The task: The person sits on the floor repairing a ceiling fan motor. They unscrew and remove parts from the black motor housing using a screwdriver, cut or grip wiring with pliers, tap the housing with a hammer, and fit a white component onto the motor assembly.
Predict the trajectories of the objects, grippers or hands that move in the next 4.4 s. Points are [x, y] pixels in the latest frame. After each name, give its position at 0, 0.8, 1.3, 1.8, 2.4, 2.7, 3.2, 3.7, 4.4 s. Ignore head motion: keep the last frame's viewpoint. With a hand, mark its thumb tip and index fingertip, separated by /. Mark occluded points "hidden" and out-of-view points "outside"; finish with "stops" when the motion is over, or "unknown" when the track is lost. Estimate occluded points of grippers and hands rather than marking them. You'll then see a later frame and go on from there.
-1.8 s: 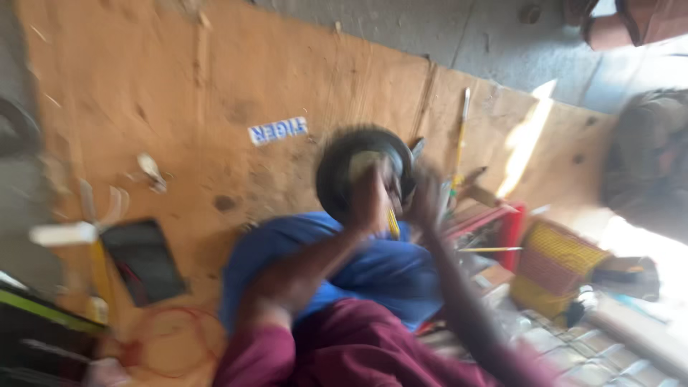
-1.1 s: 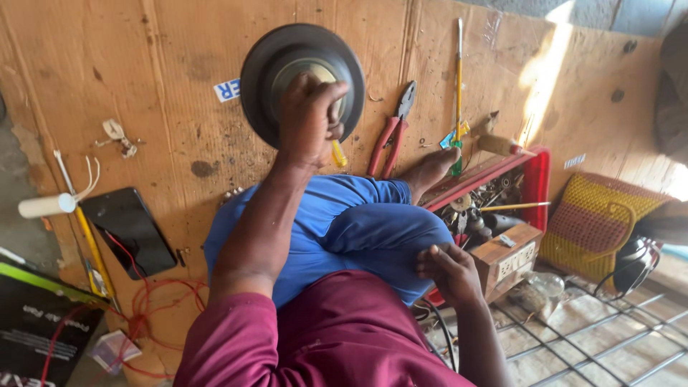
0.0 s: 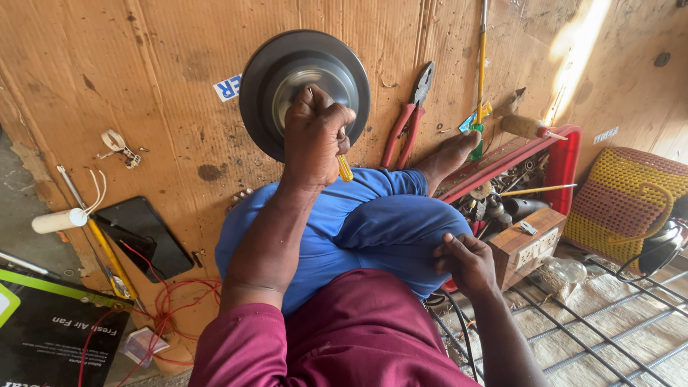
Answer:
black ceiling fan motor: [304, 96] [292, 81] [302, 81] [297, 87] [304, 85] [301, 85] [305, 87] [305, 93] [308, 83]
small yellow-handled screwdriver: [343, 164] [329, 145] [337, 146] [336, 150] [341, 150] [338, 152] [341, 152] [340, 156] [345, 148]
red-handled pliers: [413, 109] [395, 89] [398, 85] [416, 87] [416, 88] [420, 103] [381, 96] [417, 114] [434, 112]
left hand: [350, 112]/[324, 115] [334, 112]/[312, 117] [342, 99]/[321, 102] [340, 101]/[317, 105] [346, 101]/[323, 104] [343, 101]/[320, 105] [345, 103]/[322, 105] [344, 106]/[321, 109] [348, 98]/[325, 101]
right hand: [450, 238]/[449, 249] [371, 123]/[394, 121] [411, 102]/[384, 106] [432, 99]/[396, 112] [437, 105]/[394, 113] [440, 112]/[403, 118] [407, 100]/[374, 112] [432, 117]/[402, 126] [404, 78]/[341, 98]

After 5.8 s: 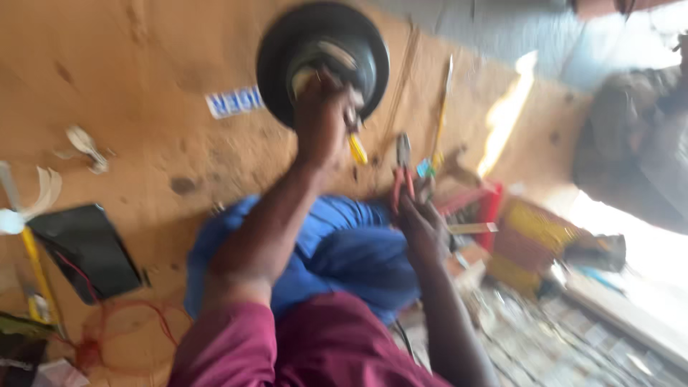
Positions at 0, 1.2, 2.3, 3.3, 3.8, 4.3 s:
black ceiling fan motor: [323, 67] [307, 118] [310, 136] [308, 141] stops
small yellow-handled screwdriver: [355, 144] [325, 186] [337, 194] stops
left hand: [357, 98]/[338, 100] [341, 146]/[322, 145] [360, 145]/[337, 149] [346, 135]/[328, 142] stops
right hand: [384, 221]/[388, 205] [404, 271]/[400, 273] [406, 273]/[401, 276] stops

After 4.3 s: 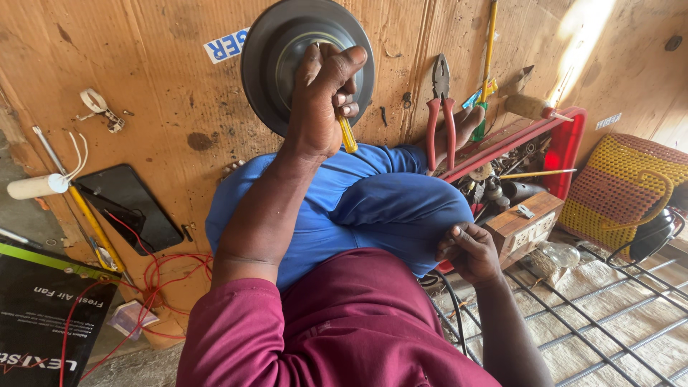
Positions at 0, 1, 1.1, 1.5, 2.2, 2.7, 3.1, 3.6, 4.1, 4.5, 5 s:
small yellow-handled screwdriver: [346, 129] [346, 129] [346, 129] [346, 129] [346, 129] [346, 130] [344, 135] [341, 135] [333, 122] [336, 141] [378, 116]
black-handled hammer: hidden hidden hidden hidden hidden hidden hidden hidden [496, 220] [470, 235] [450, 246]
left hand: [353, 54]/[336, 68] [353, 53]/[335, 68] [354, 54]/[337, 68] [354, 55]/[336, 69] [353, 55]/[336, 69] [354, 56]/[337, 69] [354, 63]/[336, 75] [342, 64]/[326, 77] [332, 52]/[321, 63] [347, 87]/[319, 52] [372, 92]/[355, 88]
right hand: [458, 230]/[453, 234] [458, 232]/[453, 236] [458, 232]/[453, 237] [458, 232]/[453, 237] [458, 232]/[452, 237] [457, 233]/[452, 238] [418, 133]/[391, 131] [400, 89]/[322, 90] [357, 94]/[318, 95] [480, 156]/[462, 144] [457, 224]/[457, 223]

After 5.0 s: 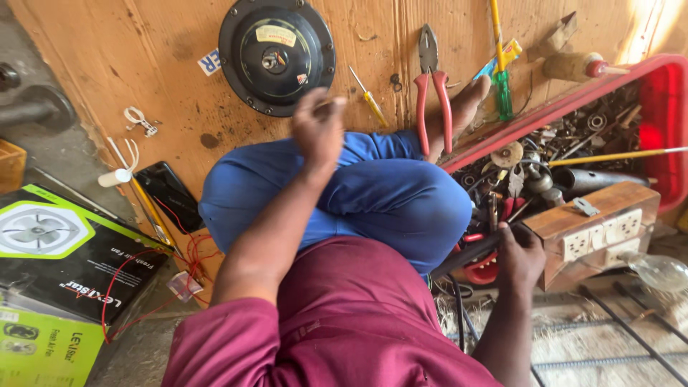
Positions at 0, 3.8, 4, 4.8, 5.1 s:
black ceiling fan motor: [276, 56] hidden outside [284, 10] [284, 10]
black-handled hammer: [484, 247] [456, 71] [519, 200] [470, 268] [459, 264]
right hand: [506, 223]/[509, 222] [470, 90]/[488, 65] [524, 191]/[540, 171] [482, 260]/[475, 251] [469, 255]/[460, 253]

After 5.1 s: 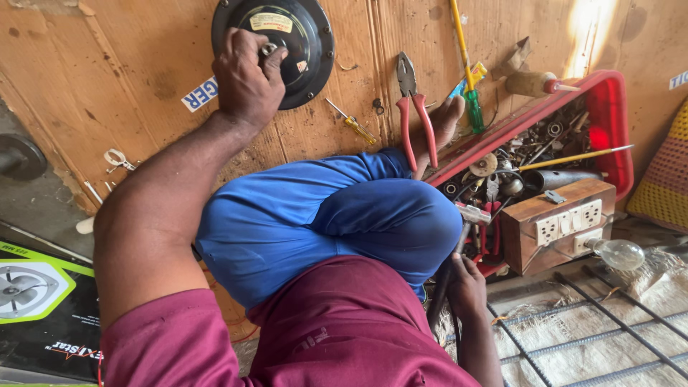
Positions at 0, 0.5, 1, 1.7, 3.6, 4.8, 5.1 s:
black ceiling fan motor: [273, 47] [272, 49] [272, 49] [272, 51] [276, 77] [246, 57] [247, 56]
small yellow-handled screwdriver: [351, 123] [351, 123] [362, 117] [320, 95] [325, 113] [294, 111] [294, 112]
left hand: [286, 40]/[265, 37] [315, 111]/[298, 137] [244, 82]/[249, 89] [263, 64]/[262, 53] [308, 78]/[314, 80] [279, 36]/[262, 58] [278, 37]/[264, 55]
right hand: [457, 256]/[448, 255] [435, 156]/[435, 146] [354, 121]/[361, 109] [325, 119]/[329, 101] [292, 91]/[283, 94] [458, 231]/[446, 233] [456, 232]/[445, 234]

